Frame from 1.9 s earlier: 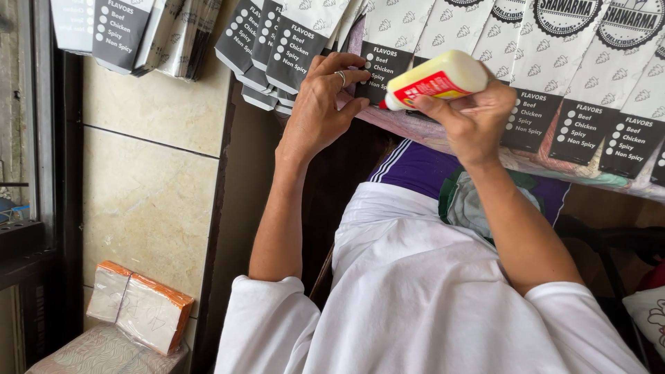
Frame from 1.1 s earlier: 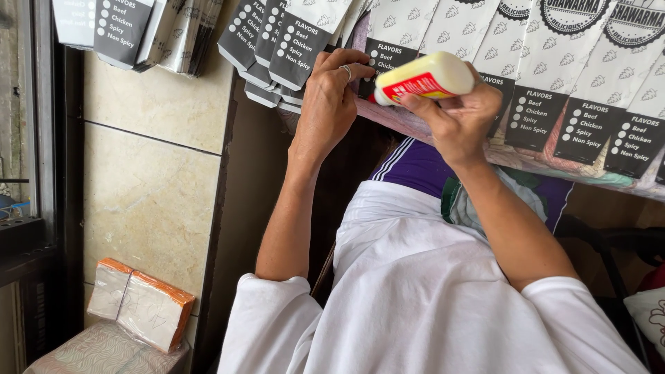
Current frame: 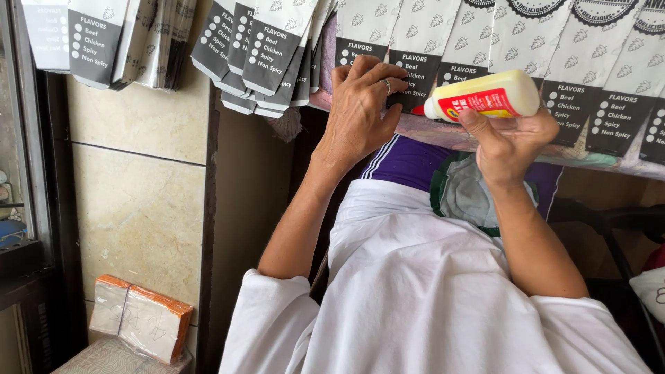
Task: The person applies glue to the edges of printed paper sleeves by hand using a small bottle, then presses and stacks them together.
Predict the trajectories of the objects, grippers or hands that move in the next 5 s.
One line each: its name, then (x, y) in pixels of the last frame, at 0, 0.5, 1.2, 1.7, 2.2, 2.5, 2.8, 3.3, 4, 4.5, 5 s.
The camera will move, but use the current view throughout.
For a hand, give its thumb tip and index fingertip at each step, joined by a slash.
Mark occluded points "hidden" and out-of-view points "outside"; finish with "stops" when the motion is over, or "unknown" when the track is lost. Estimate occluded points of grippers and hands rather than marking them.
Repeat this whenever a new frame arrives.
glue bottle with red tip: (481, 99) (501, 103) outside outside stops
left hand: (396, 105)/(406, 89) (378, 91)/(409, 87) outside outside outside outside outside outside outside outside outside
right hand: (462, 106)/(477, 99) (479, 109)/(492, 104) outside outside outside outside outside outside outside outside outside

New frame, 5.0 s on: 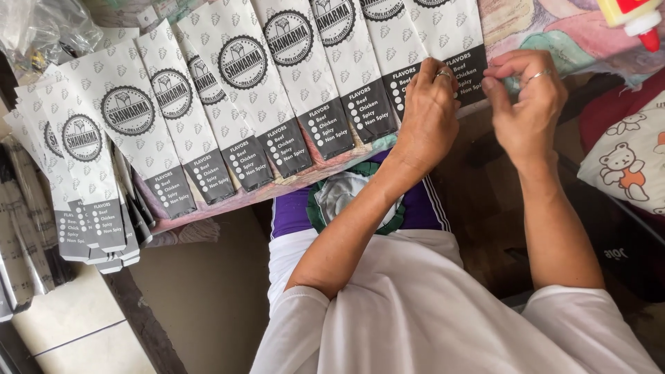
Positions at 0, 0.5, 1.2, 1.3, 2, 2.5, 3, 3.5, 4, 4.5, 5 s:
printed shawarma paper sleeve: (394, 39) (394, 39) (400, 47) (401, 48) (404, 53) (403, 52) (402, 50) (390, 33) (382, 29) (385, 31) (379, 33)
left hand: (444, 106)/(453, 93) (440, 105)/(456, 90) (409, 127)/(410, 120) (408, 129)/(412, 125) (408, 120)/(405, 122) (393, 124)/(406, 106) (404, 121)/(406, 106) (432, 113)/(406, 87) (392, 117)/(404, 112) (419, 113)/(409, 104) (392, 123)/(405, 112)
right hand: (488, 74)/(501, 77) (494, 78)/(493, 78) (434, 120)/(438, 110) (438, 118)/(442, 111) (436, 104)/(448, 108) (433, 94)/(444, 99) (444, 94)/(442, 92) (433, 94)/(435, 98) (408, 101)/(432, 93) (438, 92)/(436, 94) (454, 95)/(435, 90)

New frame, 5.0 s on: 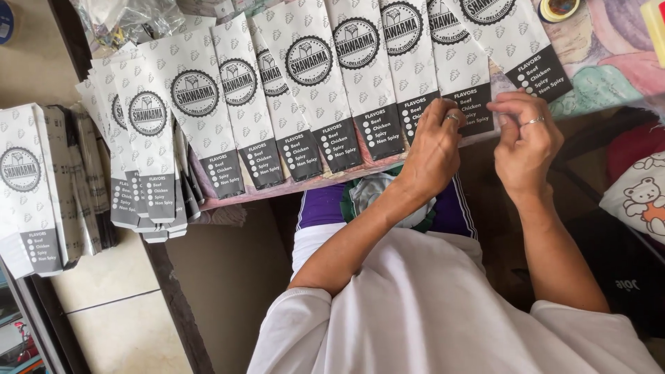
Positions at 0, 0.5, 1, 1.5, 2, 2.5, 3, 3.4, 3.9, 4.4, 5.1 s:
printed shawarma paper sleeve: (457, 52) (477, 71) stops
printed shawarma paper sleeve: (409, 56) (412, 61) (415, 67) (414, 72) (414, 72) (415, 73) (414, 72) (415, 72) (416, 77) (431, 81) (431, 81)
printed shawarma paper sleeve: (364, 71) (364, 71) (364, 71) (364, 71) (364, 71) (364, 71) (364, 71) (364, 71) (364, 71) (367, 80) (371, 84)
left hand: (443, 134)/(459, 125) (418, 153)/(419, 142) (422, 152)/(416, 149) (422, 143)/(414, 148) (415, 146)/(411, 140) (420, 147)/(412, 135) (438, 141)/(410, 134) (421, 148)/(410, 135) (420, 152)/(416, 147) (375, 163)/(371, 155) (378, 160)/(375, 161)
right hand: (511, 115)/(496, 109) (437, 145)/(436, 130) (444, 146)/(446, 144) (439, 133)/(450, 140) (434, 126)/(447, 123) (434, 126)/(447, 123) (435, 126)/(447, 126) (437, 126)/(449, 125) (445, 126)/(441, 128) (391, 158)/(387, 147) (398, 151)/(402, 156)

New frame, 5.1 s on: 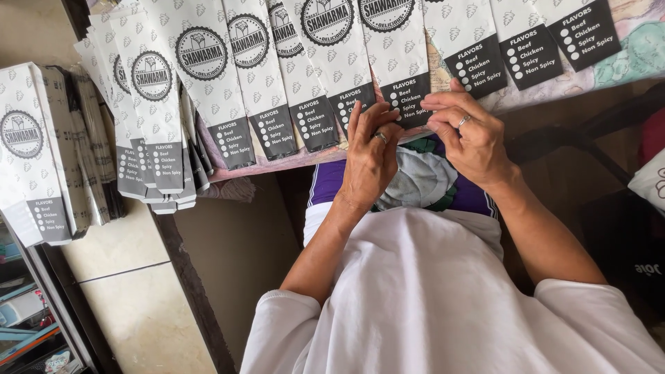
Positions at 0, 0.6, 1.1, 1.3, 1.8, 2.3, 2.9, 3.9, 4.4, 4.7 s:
printed shawarma paper sleeve: (396, 44) (396, 45) (394, 46) (393, 47) (390, 50) (386, 57) (373, 102) (382, 120) stops
printed shawarma paper sleeve: (337, 52) (337, 52) (337, 52) (337, 52) (337, 52) (337, 52) (335, 69) (355, 69) stops
left hand: (401, 128)/(397, 130) (398, 126)/(394, 122) (417, 120)/(396, 115) (401, 126)/(389, 120) (419, 120)/(392, 124) (403, 122)/(395, 122) (349, 147)/(349, 139) (360, 141)/(361, 142) (361, 137)/(353, 133) (355, 140)/(356, 124)
right hand: (425, 118)/(428, 124) (406, 114)/(433, 104) (421, 108)/(433, 109) (426, 106)/(435, 107) (418, 106)/(432, 106) (416, 102)/(432, 103) (423, 116)/(407, 103) (388, 134)/(387, 136) (383, 126)/(388, 123) (388, 121)/(386, 119)

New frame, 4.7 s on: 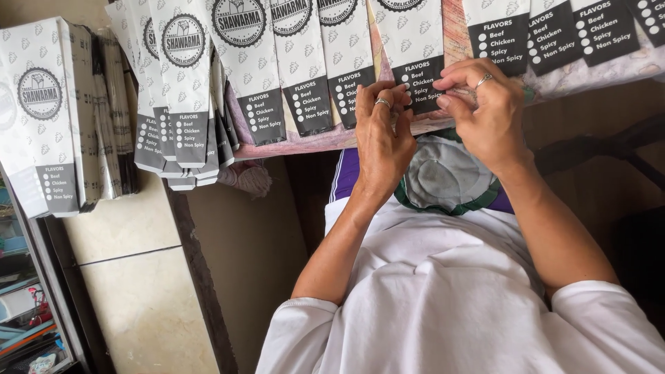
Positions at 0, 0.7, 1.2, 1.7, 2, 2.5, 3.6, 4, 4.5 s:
printed shawarma paper sleeve: (408, 36) (408, 31) (407, 32) (402, 35) (404, 29) (462, 24) stops
printed shawarma paper sleeve: (344, 44) (344, 44) (344, 44) (344, 44) (344, 36) (392, 35) (393, 43) stops
left hand: (399, 114)/(404, 94) (398, 104)/(402, 92) (407, 105)/(397, 95) (399, 105)/(398, 91) (414, 108)/(375, 72) (405, 125)/(393, 89) (394, 114)/(392, 119) (391, 118)/(386, 102) (412, 107)/(382, 101)
right hand: (440, 93)/(441, 87) (413, 97)/(443, 87) (442, 95)/(441, 88) (471, 99)/(437, 80) (423, 101)/(421, 84) (421, 112)/(416, 96) (423, 102)/(429, 114) (408, 102)/(429, 97) (422, 103)/(429, 102)

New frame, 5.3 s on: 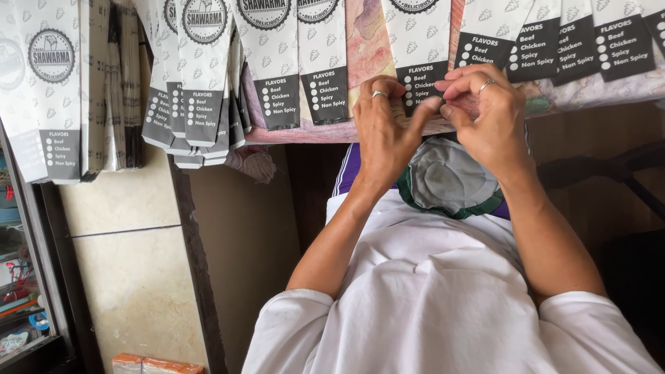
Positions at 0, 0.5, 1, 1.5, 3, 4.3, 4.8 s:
printed shawarma paper sleeve: (418, 37) (418, 37) (422, 32) (484, 31) stops
printed shawarma paper sleeve: (321, 44) (321, 44) (327, 35) (413, 36) (411, 37) stops
left hand: (437, 101)/(402, 95) (399, 109)/(402, 96) (380, 93)/(347, 66) (408, 121)/(399, 81) (399, 115)/(397, 99) (409, 105)/(389, 88) (388, 107)/(385, 87)
right hand: (448, 103)/(448, 97) (431, 102)/(446, 98) (450, 99)/(429, 91) (433, 111)/(432, 101) (417, 103)/(439, 92) (437, 106)/(439, 95) (434, 106)/(436, 92)

